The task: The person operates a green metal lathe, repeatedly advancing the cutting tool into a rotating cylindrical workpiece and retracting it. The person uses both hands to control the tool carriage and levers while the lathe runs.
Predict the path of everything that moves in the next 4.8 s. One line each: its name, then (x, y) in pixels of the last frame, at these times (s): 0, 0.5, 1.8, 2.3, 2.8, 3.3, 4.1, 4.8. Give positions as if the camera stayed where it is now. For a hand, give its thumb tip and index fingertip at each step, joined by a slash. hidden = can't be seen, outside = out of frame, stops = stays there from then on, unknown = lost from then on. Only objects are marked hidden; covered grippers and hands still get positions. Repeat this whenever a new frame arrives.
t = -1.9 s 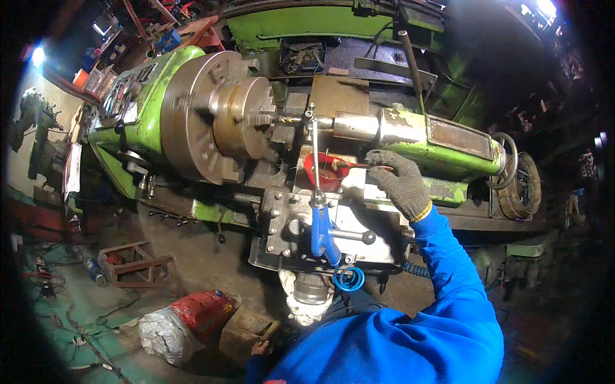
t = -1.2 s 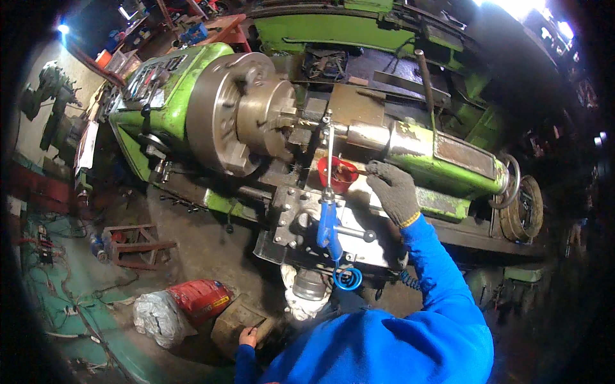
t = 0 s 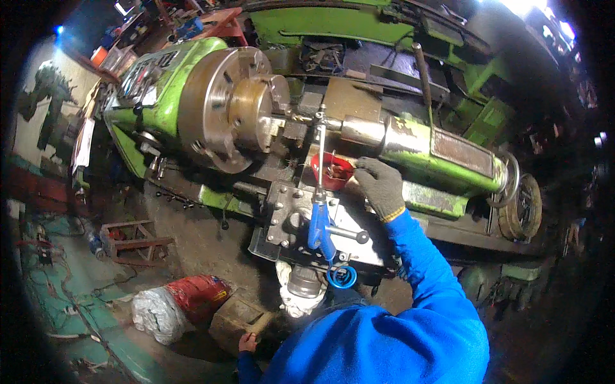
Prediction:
red-handled oil brush: (344, 172) (384, 135) (350, 103) (360, 154) hidden hidden hidden hidden
left hand: (253, 333)/(251, 331) (263, 327)/(261, 328) (266, 334)/(264, 336) (259, 325)/(257, 324) (248, 313)/(249, 314) (248, 289)/(247, 290) (255, 301)/(252, 301) (246, 261)/(245, 265)
right hand: (360, 171)/(360, 165) (400, 142)/(395, 139) (359, 105)/(358, 103) (368, 164)/(371, 157) (424, 259)/(428, 248) (386, 321)/(387, 321) (389, 303)/(389, 305) (361, 334)/(362, 337)

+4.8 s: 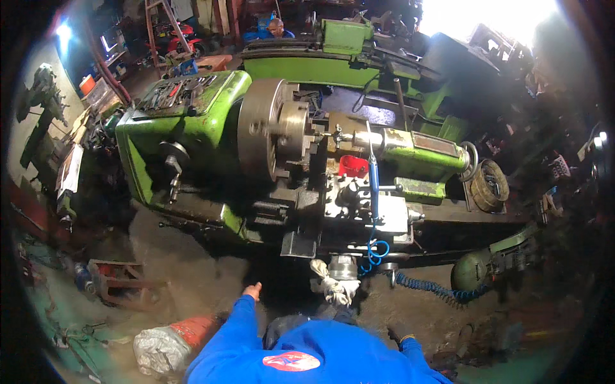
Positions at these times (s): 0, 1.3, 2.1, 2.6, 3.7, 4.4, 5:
red-handled oil brush: hidden (364, 171) hidden hidden hidden hidden (333, 122)
left hand: (261, 284)/(258, 290) (266, 269)/(253, 260) (316, 176)/(314, 170) (337, 162)/(331, 158) (334, 164)/(331, 165) (324, 156)/(325, 149) (261, 275)/(261, 272)
right hand: (389, 328)/(390, 331) (417, 305)/(421, 303) (371, 172)/(369, 161) (361, 164)/(356, 165) (369, 155)/(364, 159) (387, 157)/(384, 154) (340, 106)/(340, 110)

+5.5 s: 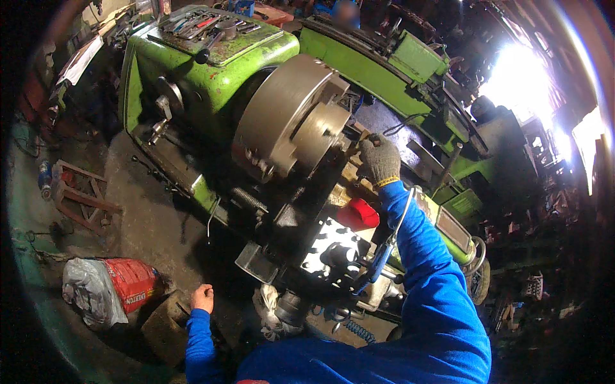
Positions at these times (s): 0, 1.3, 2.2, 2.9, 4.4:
red-handled oil brush: (357, 132) (355, 129) (346, 160) (358, 148) (348, 160)
bent metal lathe control lever with black knob: (209, 226) (209, 226) (209, 226) (211, 219) (217, 201)
left hand: (211, 289)/(209, 286) (210, 293)/(209, 290) (217, 282)/(215, 279) (210, 240)/(200, 238) (211, 199)/(217, 214)
right hand: (366, 142)/(367, 143) (362, 143)/(363, 140) (351, 180)/(356, 175) (373, 150)/(363, 142) (356, 178)/(354, 163)

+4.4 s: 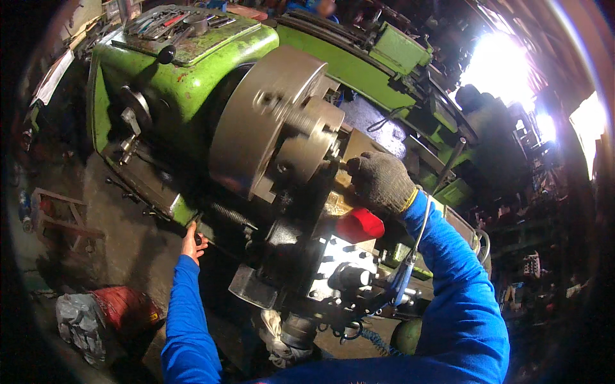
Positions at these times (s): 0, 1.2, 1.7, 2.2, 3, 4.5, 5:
red-handled oil brush: (343, 165) (357, 154) (359, 162) (357, 151) (362, 156) (356, 153) (356, 149)
bent metal lathe control lever with black knob: (198, 226) (194, 248) (193, 249) (194, 247) (195, 241) (206, 241) (206, 241)
left hand: (192, 221)/(200, 235) (213, 289)/(203, 282) (211, 290)/(201, 283) (210, 284)/(201, 278) (204, 258)/(190, 257) (198, 289)/(191, 289) (213, 292)/(207, 283)
right hand: (354, 185)/(350, 168) (370, 152)/(372, 148) (374, 153)/(370, 153) (370, 151)/(367, 148) (374, 148)/(369, 141) (371, 145)/(372, 150) (370, 147)/(367, 144)

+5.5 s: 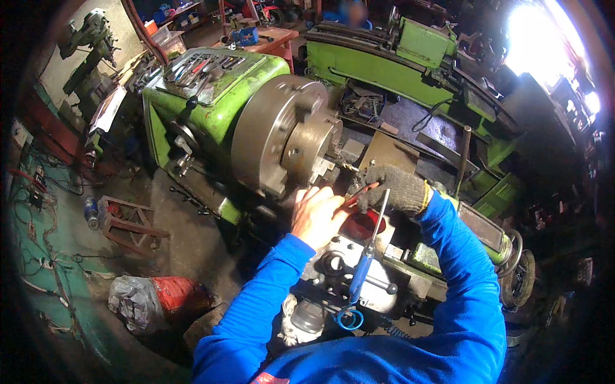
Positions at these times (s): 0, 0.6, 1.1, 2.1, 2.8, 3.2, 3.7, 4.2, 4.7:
red-handled oil brush: (356, 197) (223, 273) (245, 252) (405, 188) (410, 231) (400, 233) (387, 224) (373, 219) (372, 221)
left hand: (348, 212)/(341, 200) (229, 284)/(222, 287) (251, 259)/(243, 258) (251, 240)/(245, 232) (247, 251)/(236, 236) (240, 250)/(228, 237) (242, 262)/(238, 249) (244, 295)/(235, 285) (243, 311)/(233, 305)
right hand: (367, 196)/(361, 191) (377, 131)/(379, 131) (375, 143)/(377, 136) (427, 195)/(424, 187) (427, 239)/(429, 232) (419, 247)/(421, 236) (400, 237)/(403, 227) (384, 228)/(386, 218) (380, 229)/(383, 220)

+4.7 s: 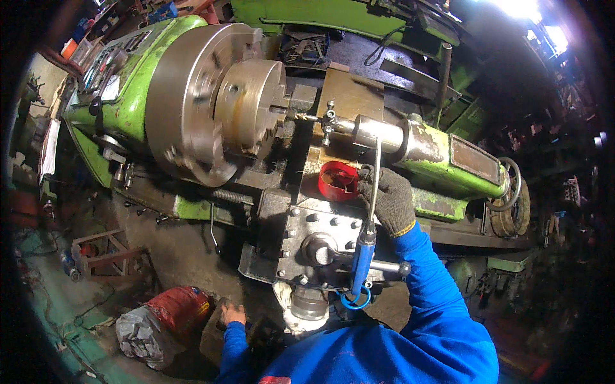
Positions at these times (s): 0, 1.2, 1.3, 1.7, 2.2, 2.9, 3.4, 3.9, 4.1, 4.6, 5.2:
red-handled oil brush: (350, 179) (391, 136) (384, 129) (318, 100) (304, 75) (301, 123) (305, 118) (311, 122) (310, 109) (314, 108) (307, 115)
bent metal lathe control lever with black knob: (212, 231) (212, 231) (212, 231) (212, 231) (212, 231) (212, 231) (213, 237) (203, 218) (198, 215) (201, 234) (201, 234)
left hand: (242, 307)/(230, 303) (248, 309)/(243, 306) (248, 310)/(243, 307) (249, 315)/(243, 313) (250, 316)/(245, 316) (250, 310)/(244, 308) (231, 256)/(217, 253) (208, 214)/(216, 226) (203, 208)/(213, 220) (222, 293)/(218, 295) (241, 339)/(236, 340)
right hand: (363, 186)/(363, 173) (417, 153)/(414, 139) (411, 143)/(408, 130) (341, 88)/(340, 88) (318, 72)/(323, 73) (321, 131)/(323, 124) (329, 143)/(326, 129) (339, 127)/(331, 116) (329, 114)/(328, 100) (332, 111)/(330, 101) (332, 99)/(333, 94)

